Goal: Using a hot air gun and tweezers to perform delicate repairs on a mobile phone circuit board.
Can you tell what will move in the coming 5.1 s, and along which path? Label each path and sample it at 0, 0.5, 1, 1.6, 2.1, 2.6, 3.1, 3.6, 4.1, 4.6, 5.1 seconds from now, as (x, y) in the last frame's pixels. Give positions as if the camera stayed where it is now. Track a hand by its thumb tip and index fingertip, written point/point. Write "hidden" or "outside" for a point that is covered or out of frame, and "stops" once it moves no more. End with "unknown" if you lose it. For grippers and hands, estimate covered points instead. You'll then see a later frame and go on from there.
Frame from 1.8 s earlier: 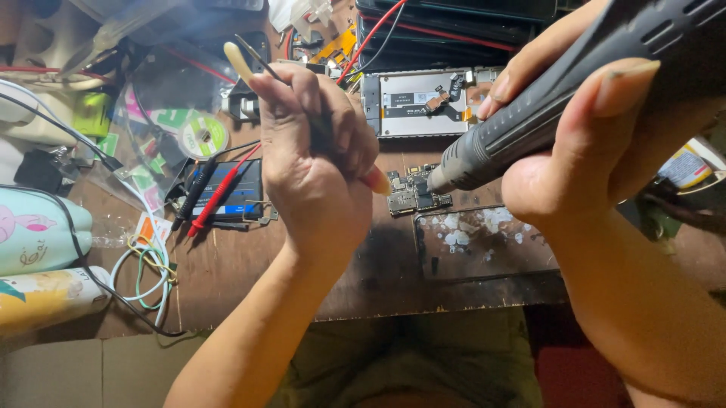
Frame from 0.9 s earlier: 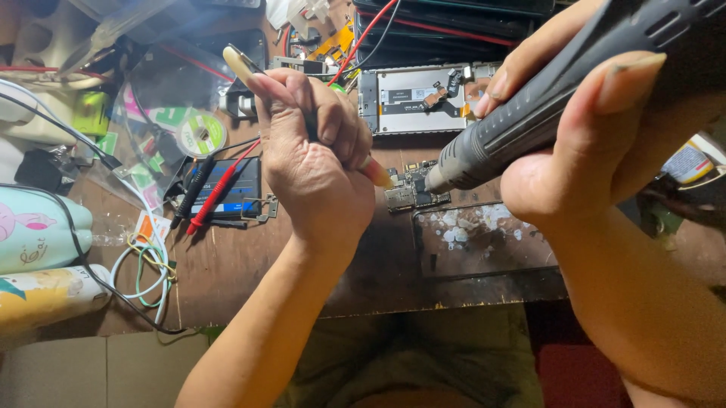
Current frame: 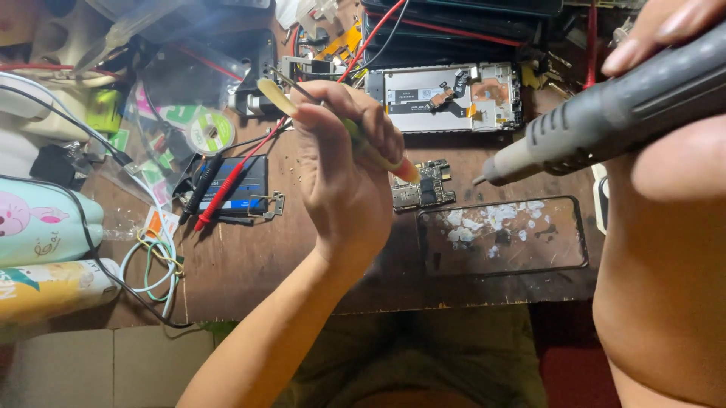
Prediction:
grey hot air gun: (618, 116) (622, 121) (614, 119) (611, 119) (612, 119) (609, 120) (607, 120) (604, 120) (570, 108) (535, 102) (540, 113)
green, red and yellow screwdriver: (354, 134) (406, 152) (406, 155) (410, 153) hidden hidden hidden hidden (330, 129) (267, 112) (276, 151)
left hand: (305, 115)/(352, 120) (389, 142)/(421, 150) (401, 143)/(429, 147) (410, 154)/(430, 165) (435, 164)/(452, 180) (437, 160)/(457, 176) (429, 154)/(444, 168) (399, 132)/(428, 143) (293, 92)/(303, 98) (192, 82)/(234, 55) (287, 143)/(286, 109)
right hand: outside/(664, 53) (724, 91)/(688, 36) (719, 153)/(685, 37) (725, 151)/(673, 37) (723, 150)/(684, 33) (717, 124)/(670, 40) (713, 152)/(671, 43) (715, 160)/(669, 38) (663, 70)/(553, 90) (599, 61)/(576, 63) (618, 29)/(539, 106)

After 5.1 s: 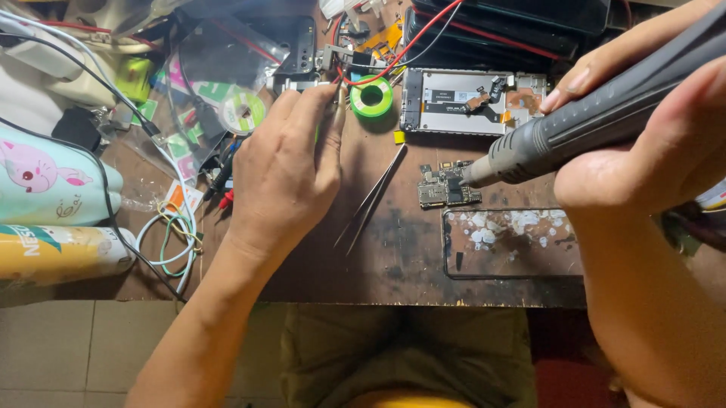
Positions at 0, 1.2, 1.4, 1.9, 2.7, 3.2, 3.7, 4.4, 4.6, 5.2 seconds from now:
grey hot air gun: (601, 116) (611, 106) (601, 104) (590, 120) (598, 116) (604, 117) (599, 121) (585, 123) (583, 124) (595, 118)
green, red and yellow screwdriver: (318, 134) (303, 190) stops
metal tweezers: (374, 195) (394, 138) (391, 62) (371, 87) (360, 89) (363, 88) (364, 87) (366, 88) (367, 89) (371, 98)
left hand: (331, 126)/(333, 93) (390, 153)/(360, 160) (379, 97)/(367, 110) (396, 100)/(400, 90) (379, 94)/(379, 86) (383, 89)/(380, 88) (383, 89)/(380, 91) (384, 91)/(384, 94) (384, 91)/(384, 94) (396, 109)/(390, 97)
right hand: (702, 40)/(594, 111) (692, 63)/(648, 88) (684, 77)/(652, 114) (629, 70)/(591, 110) (690, 87)/(594, 102) (688, 78)/(596, 102) (687, 93)/(599, 116) (656, 89)/(582, 118) (656, 90)/(583, 122) (682, 77)/(600, 119)

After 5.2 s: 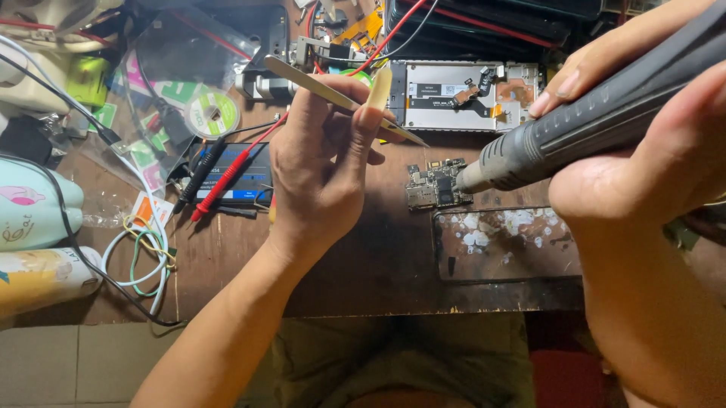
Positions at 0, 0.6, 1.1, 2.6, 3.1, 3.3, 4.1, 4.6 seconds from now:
grey hot air gun: (598, 120) (617, 108) (628, 104) (593, 118) (586, 115) (574, 116) (562, 123) (569, 127)
metal tweezers: (346, 102) (340, 120) (361, 139) (324, 108) (320, 107) (324, 109) (336, 115) (336, 116)
left hand: (375, 113)/(369, 99) (381, 141)/(371, 120) (401, 160)/(382, 139) (331, 103)/(334, 101) (345, 103)/(335, 102) (356, 105)/(346, 105) (366, 109)/(352, 110) (367, 111)/(353, 113)
right hand: (705, 74)/(601, 120) (709, 78)/(623, 59) outside/(606, 111) (659, 82)/(605, 103) (658, 76)/(595, 95) (650, 79)/(588, 95) (653, 76)/(573, 93) (667, 85)/(581, 89)

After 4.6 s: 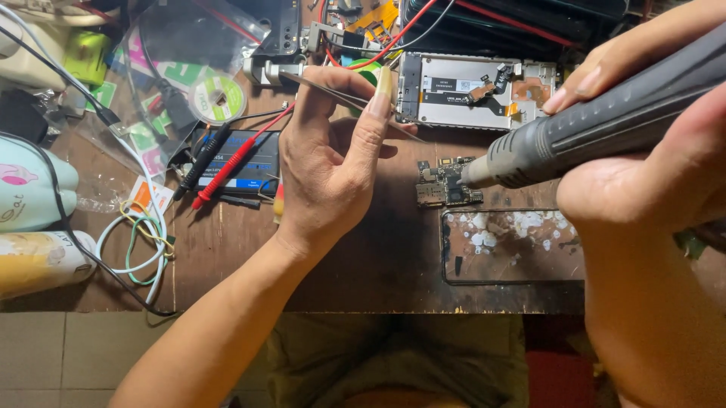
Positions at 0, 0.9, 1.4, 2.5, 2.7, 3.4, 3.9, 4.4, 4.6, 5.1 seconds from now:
grey hot air gun: (599, 126) (601, 125) (592, 130) (687, 83) outside (677, 95) (690, 100) (681, 94) (677, 99) (686, 102)
metal tweezers: (352, 103) (366, 105) (369, 114) (383, 126) (380, 125) (374, 127) (371, 127) (369, 137) (367, 136) (386, 141)
left hand: (386, 99)/(369, 101) (394, 104)/(378, 113) (405, 112)/(386, 117) (417, 118)/(390, 123) (415, 119)/(393, 123) (411, 129)/(382, 131) (408, 129)/(383, 130) (408, 137)/(385, 137) (404, 135)/(381, 136) (417, 137)/(395, 138)
right hand: (720, 85)/(611, 88) (717, 87)/(607, 94) (709, 92)/(608, 94) outside outside/(639, 84) outside outside outside outside outside

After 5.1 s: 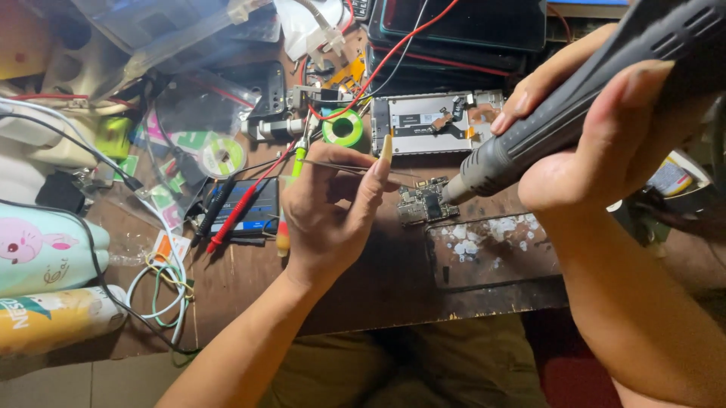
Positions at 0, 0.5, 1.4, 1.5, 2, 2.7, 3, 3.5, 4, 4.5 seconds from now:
grey hot air gun: (561, 117) (578, 111) (575, 117) (573, 119) (572, 119) (562, 117) (558, 125) (547, 129) (548, 129) (557, 123)
left hand: (382, 165)/(365, 169) (384, 177)/(366, 176) (383, 168)/(364, 167) (383, 169)/(364, 169) (386, 167)/(365, 170) (391, 179)/(376, 179) stops
right hand: (631, 68)/outside (642, 90)/(648, 36) (649, 64)/(651, 17) (639, 70)/(646, 25) (643, 60)/(643, 21) (635, 67)/(653, 25) (633, 73)/(630, 38) (609, 89)/(596, 87) (608, 86)/(592, 85) (625, 69)/(584, 93)

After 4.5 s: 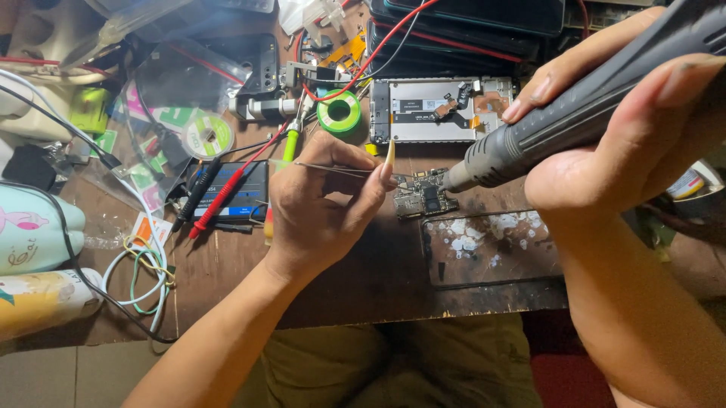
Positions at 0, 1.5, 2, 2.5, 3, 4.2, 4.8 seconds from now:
grey hot air gun: (576, 111) (586, 113) (591, 113) (592, 112) (572, 113) (580, 113) (575, 119)
metal tweezers: (343, 171) (353, 176) (351, 175) (351, 172) (351, 177) stops
left hand: (388, 167)/(370, 170) (397, 173)/(376, 177) (395, 169)/(371, 173) (394, 168)/(374, 169) (397, 173)/(375, 177) (399, 178)/(377, 181) (398, 179)/(379, 182)
right hand: (667, 46)/(609, 77) (655, 65)/outside (672, 63)/(560, 117) (677, 70)/(671, 24) (639, 91)/(534, 106) (668, 76)/(622, 41) (664, 85)/(625, 54)

